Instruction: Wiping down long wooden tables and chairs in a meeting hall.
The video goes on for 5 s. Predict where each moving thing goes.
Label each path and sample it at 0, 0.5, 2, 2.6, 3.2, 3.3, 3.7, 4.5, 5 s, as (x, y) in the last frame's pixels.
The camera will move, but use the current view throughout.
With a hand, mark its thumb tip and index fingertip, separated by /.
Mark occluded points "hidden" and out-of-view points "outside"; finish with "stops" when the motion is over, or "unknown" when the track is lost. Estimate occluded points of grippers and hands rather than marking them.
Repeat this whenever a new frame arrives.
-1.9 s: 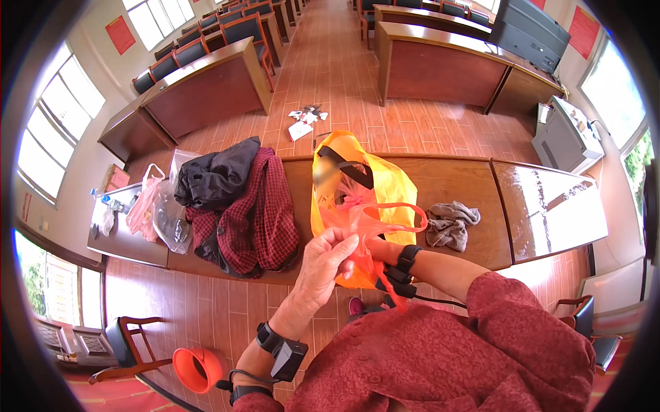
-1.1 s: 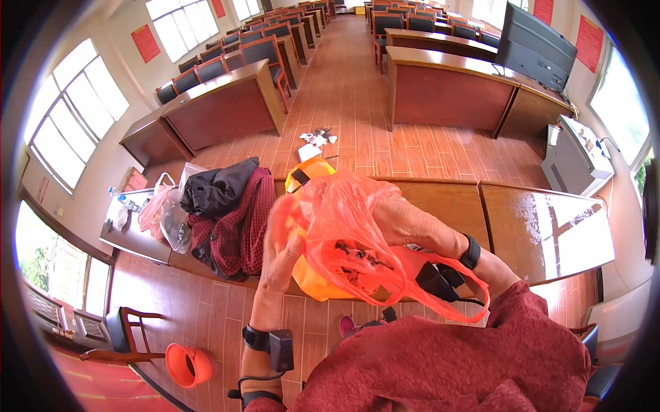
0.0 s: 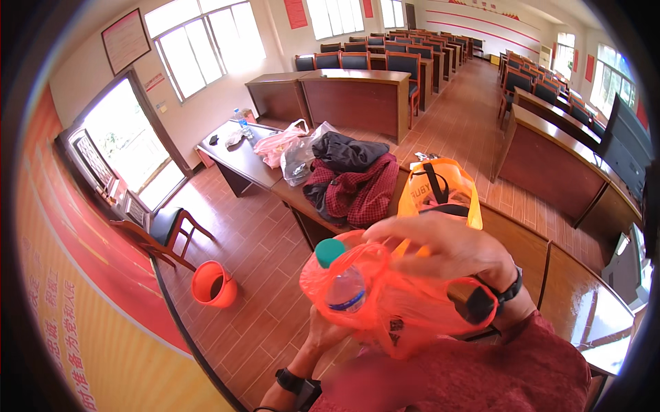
red plastic bag: (376, 294) (300, 291) (351, 298) (332, 281) (363, 282) (371, 275) (369, 227) (355, 175) (353, 185)
clear plastic water bottle: (343, 286) (290, 273) (359, 299) (346, 280) (373, 322) (373, 315) (361, 273) (344, 255) (345, 255)
green bottle cap: (331, 253) (269, 242) (375, 290) (384, 329) (418, 335) (427, 332) hidden hidden hidden
left hand: (369, 315)/(350, 282) (319, 303)/(290, 272) (359, 317)/(350, 284) (351, 306)/(339, 265) (354, 301)/(344, 265) (355, 296)/(345, 261) (339, 253)/(324, 218) (306, 210)/(278, 161) (312, 229)/(286, 184)
right hand: (397, 277)/(370, 238) (341, 313)/(333, 305) (404, 306)/(372, 302) (400, 343)/(362, 341) (432, 340)/(404, 327) (438, 339)/(408, 325) (458, 325)/(416, 307) (476, 316)/(422, 297) (485, 304)/(447, 288)

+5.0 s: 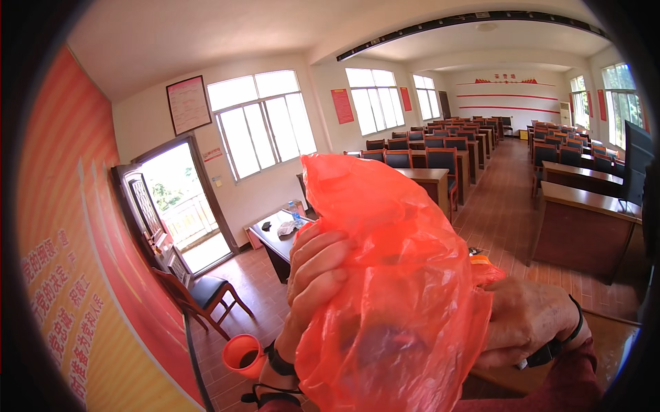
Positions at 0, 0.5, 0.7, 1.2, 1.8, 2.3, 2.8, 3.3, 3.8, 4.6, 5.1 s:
red plastic bag: (392, 288) (385, 281) (381, 291) (381, 339) (360, 338) (402, 327) (413, 258) (432, 321) (421, 358) (450, 353) (458, 356)
clear plastic water bottle: (384, 335) (378, 339) (375, 340) (376, 372) (366, 377) (395, 358) (401, 316) (423, 355) (433, 362) (459, 341) (461, 346)
green bottle cap: hidden (478, 371) (480, 374) (502, 364) (522, 360) (529, 350) (541, 339) (559, 300) (495, 327) (481, 303) (487, 315)
left hand: (362, 317)/(348, 287) (346, 319)/(330, 290) (350, 318)/(334, 289) (365, 362)/(354, 338) (360, 368)/(348, 343) (383, 345)/(374, 316) (391, 283)/(380, 236) (411, 342)/(408, 302) (426, 386)/(434, 352) (456, 377)/(460, 343) (468, 371)/(470, 336)
right hand: (477, 360)/(444, 347) (488, 380)/(458, 378) (488, 377)/(459, 375) (505, 372)/(483, 365) (524, 372)/(505, 361) (531, 365)/(515, 352) (539, 354)/(529, 335) (554, 335)/(554, 290) (495, 352)/(495, 302) (476, 322)/(494, 299) (488, 333)/(496, 311)

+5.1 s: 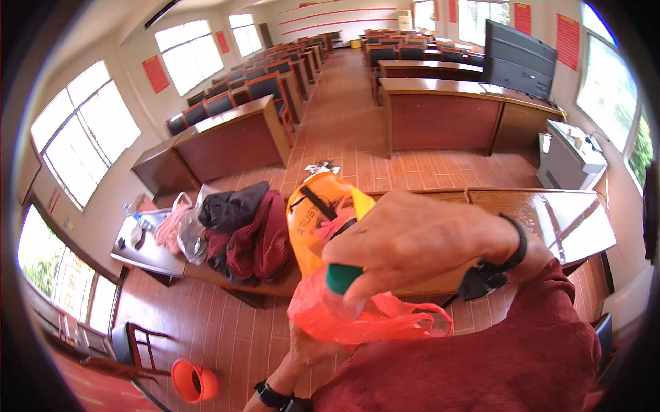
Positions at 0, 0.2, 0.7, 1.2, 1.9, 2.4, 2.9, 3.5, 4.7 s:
red plastic bag: (345, 314) (345, 312) (351, 321) (348, 285) (408, 256) (368, 171) (289, 215) (314, 238) (319, 241)
clear plastic water bottle: (342, 302) (327, 299) (330, 308) (323, 274) (414, 260) (401, 171) (307, 210) (319, 236) (319, 243)
green bottle cap: (343, 277) (336, 269) (335, 280) (306, 248) (438, 245) (431, 134) (312, 180) (320, 210) (318, 245)
yellow-orange tote bag: (322, 218) (322, 218) (322, 218) (322, 218) (322, 218) (323, 239) (330, 264) (330, 221) (338, 225)
left hand: (368, 325)/(347, 286) (363, 325)/(332, 284) (360, 317)/(342, 285) (356, 306)/(343, 280) (420, 294)/(407, 257) (338, 250)/(339, 232) (318, 314)/(328, 295) (304, 285)/(310, 276) (318, 292)/(325, 278)
right hand: (358, 305)/(357, 265) (337, 291)/(349, 255) (340, 301)/(340, 271) (398, 302)/(372, 276) (426, 272)/(411, 232) (422, 149)/(420, 137) (304, 195)/(311, 185) (317, 226)/(325, 214) (425, 231)/(425, 229)

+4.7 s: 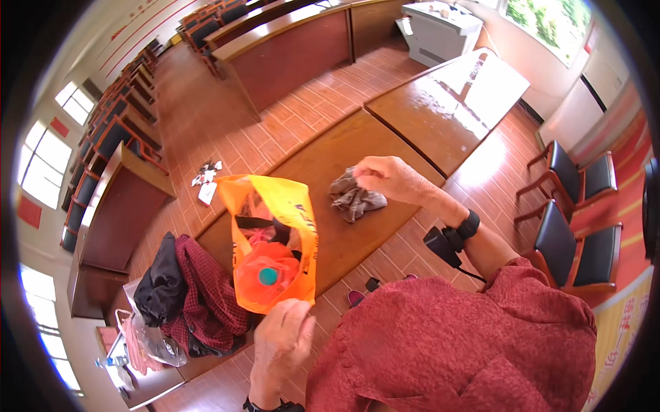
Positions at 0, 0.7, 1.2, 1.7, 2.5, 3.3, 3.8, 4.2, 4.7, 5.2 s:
yellow-orange tote bag: (270, 239) (540, 244) stops
gray cleaning cloth: (356, 195) (354, 187) (340, 183) (381, 166) (501, 139) (593, 220) (608, 241) (610, 244) (606, 270) (609, 263)
left hand: (310, 322)/(307, 307) (355, 207)/(339, 177) (338, 196)/(325, 183) (383, 168)/(379, 162) (503, 133)/(498, 129) (593, 217)/(595, 217) (608, 242)/(610, 239) (608, 245)/(610, 241) (603, 267)/(607, 264) (604, 263)/(607, 259)
right hand: (363, 180)/(359, 177) (508, 296)/(507, 299) (471, 338)/(466, 340) (486, 292)/(484, 297) (474, 299)/(470, 302) (533, 290)/(529, 291) (599, 281)/(600, 290) (599, 293)/(602, 295) stops

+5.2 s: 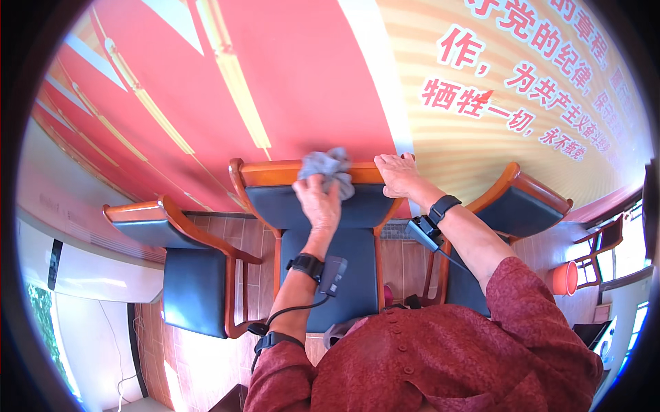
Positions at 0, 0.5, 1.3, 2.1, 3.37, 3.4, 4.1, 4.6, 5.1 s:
gray cleaning cloth: (327, 171) (268, 175) (333, 173) (326, 255) (320, 203) (325, 203) (331, 205) (333, 200) (306, 196)
left hand: (334, 185)/(321, 179) (277, 180)/(265, 181) (338, 194)/(333, 183) (328, 254)/(329, 246) (263, 179)/(271, 159) (263, 179)/(271, 160) (269, 179)/(274, 159) (271, 182)/(274, 161) (277, 182)/(277, 159)
right hand: (392, 183)/(382, 165) (395, 179)/(386, 168) (399, 176)/(383, 158) (393, 193)/(388, 184) (375, 191)/(380, 191) (385, 193)/(390, 192) (392, 187)/(393, 184) (387, 158)/(388, 158) (312, 162)/(314, 161)

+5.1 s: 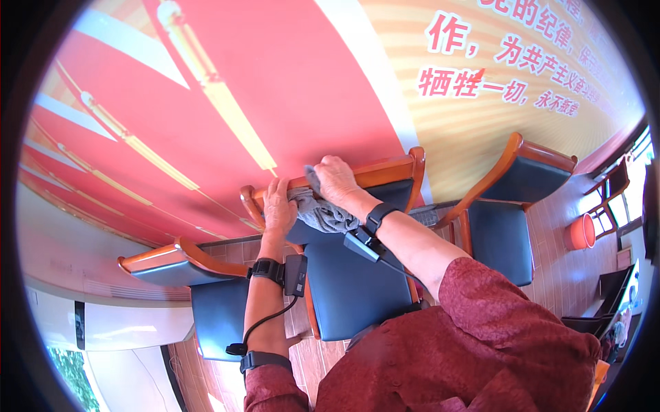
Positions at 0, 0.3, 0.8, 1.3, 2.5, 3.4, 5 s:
gray cleaning cloth: (324, 208) (304, 201) (277, 201) (261, 228) (348, 248) (413, 263) (316, 249)
left hand: (291, 201)/(287, 178) (243, 184)/(244, 178) (269, 176)/(256, 180) (225, 200)/(234, 198) (347, 247)/(340, 251) (426, 274)/(416, 263) (324, 245)/(311, 239)
right hand: (322, 173)/(324, 172) (344, 170)/(333, 149) (381, 184)/(372, 165) (374, 196)/(367, 166) (372, 182)/(365, 157) (378, 178)/(364, 153) (361, 194)/(349, 161)

